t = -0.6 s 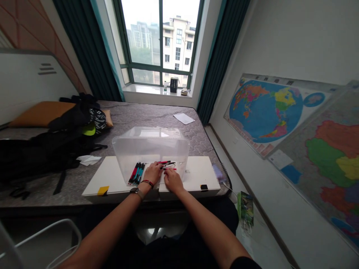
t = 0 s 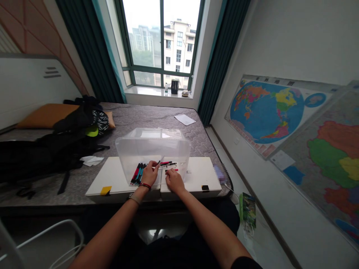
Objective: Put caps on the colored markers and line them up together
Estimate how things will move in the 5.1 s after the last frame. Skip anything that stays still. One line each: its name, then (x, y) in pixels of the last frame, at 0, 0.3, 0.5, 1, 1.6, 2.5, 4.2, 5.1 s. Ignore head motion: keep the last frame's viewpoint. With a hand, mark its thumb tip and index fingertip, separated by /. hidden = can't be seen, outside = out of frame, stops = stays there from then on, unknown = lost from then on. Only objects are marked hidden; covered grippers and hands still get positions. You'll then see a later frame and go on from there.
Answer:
left hand: (159, 165)/(158, 165) (155, 167)/(154, 164) (154, 166)/(155, 164) (156, 168)/(155, 164) (150, 166)/(149, 163) (146, 166)/(147, 164) (149, 167)/(151, 165) (149, 167)/(151, 165)
right hand: (169, 176)/(166, 175) (169, 176)/(166, 175) (169, 176)/(165, 175) (169, 176)/(165, 175) (168, 176)/(165, 176) (168, 177)/(164, 176) (171, 166)/(170, 164) (164, 168)/(165, 168)

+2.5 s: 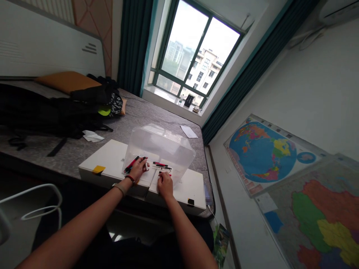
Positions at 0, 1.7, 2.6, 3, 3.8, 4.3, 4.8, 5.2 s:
pen barrel with red grip: hidden (165, 173) (165, 173) (165, 174) (164, 175) (166, 180) (151, 164) (150, 164)
left hand: (148, 160)/(147, 159) (149, 162)/(150, 161) (149, 162)/(151, 161) (150, 164)/(151, 163) (159, 171)/(163, 174) (161, 167)/(162, 167) (151, 165)/(153, 163) (150, 166)/(152, 164)
right hand: (162, 178)/(159, 176) (166, 169)/(166, 167) (161, 169)/(162, 168) (159, 176)/(160, 175) (170, 171)/(167, 174) (171, 174)/(169, 175) (156, 162)/(155, 163) (156, 159)/(154, 160)

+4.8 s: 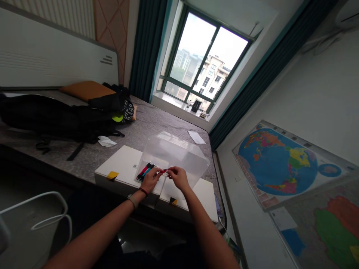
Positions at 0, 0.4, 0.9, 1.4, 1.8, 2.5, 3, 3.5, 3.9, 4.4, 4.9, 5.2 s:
right hand: (167, 171)/(167, 171) (167, 167)/(165, 168) (165, 168)/(165, 168) (176, 173)/(175, 169) (177, 174)/(175, 173) (176, 179)/(176, 181) (178, 182)/(177, 183) (168, 167)/(168, 167) (171, 166)/(170, 166) (178, 180)/(177, 177) (173, 171)/(172, 170) (168, 174)/(166, 174)

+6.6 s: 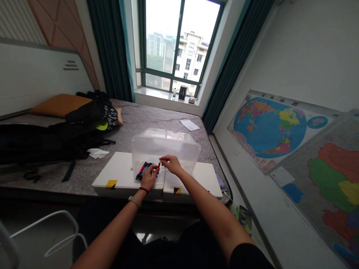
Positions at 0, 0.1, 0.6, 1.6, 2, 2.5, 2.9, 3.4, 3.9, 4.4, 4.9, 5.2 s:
pen barrel with red grip: (159, 166) (159, 166) (158, 166) (163, 163) (162, 159) (164, 162) (167, 167) (158, 165) stops
left hand: (159, 169)/(159, 168) (159, 168)/(159, 168) (159, 168)/(159, 168) (165, 165)/(164, 166) (163, 162)/(166, 163) (165, 163)/(165, 163) (169, 170)/(168, 169) (161, 167)/(160, 168) (159, 167)/(159, 167) stops
right hand: (161, 161)/(159, 159) (161, 161)/(159, 160) (167, 163)/(165, 162) (173, 169)/(171, 171) (173, 169)/(171, 171) (173, 169)/(172, 170) (173, 169)/(171, 170) (174, 169)/(173, 168) (171, 171)/(171, 169) (170, 161)/(167, 161) (172, 169)/(170, 170) (171, 171)/(168, 171)

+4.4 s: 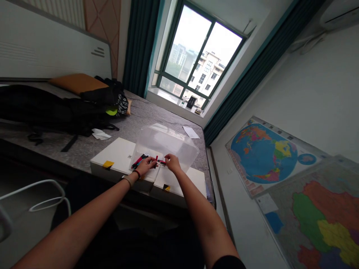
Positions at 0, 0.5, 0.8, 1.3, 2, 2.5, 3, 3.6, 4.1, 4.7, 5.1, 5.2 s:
thin pen refill: hidden hidden (159, 162) (165, 149) (158, 153) stops
right hand: (167, 158)/(165, 157) (167, 166)/(165, 166) (165, 168)/(163, 167) (165, 150)/(164, 150) (171, 163)/(171, 159) (171, 170)/(170, 166) (167, 150)/(166, 150) (162, 148)/(163, 148) (162, 150)/(162, 151) (169, 149)/(168, 149) (169, 163)/(168, 162) (168, 162)/(166, 162)

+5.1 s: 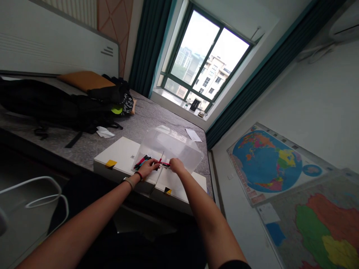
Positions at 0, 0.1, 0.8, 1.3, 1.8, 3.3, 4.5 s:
clear pen barrel with black end: hidden hidden hidden hidden hidden (173, 152) (167, 158)
right hand: (172, 166)/(170, 165) (171, 165)/(169, 165) (171, 165)/(169, 163) (175, 166)/(173, 164) (168, 166)/(167, 165) (174, 153)/(173, 151) (167, 160)/(168, 159)

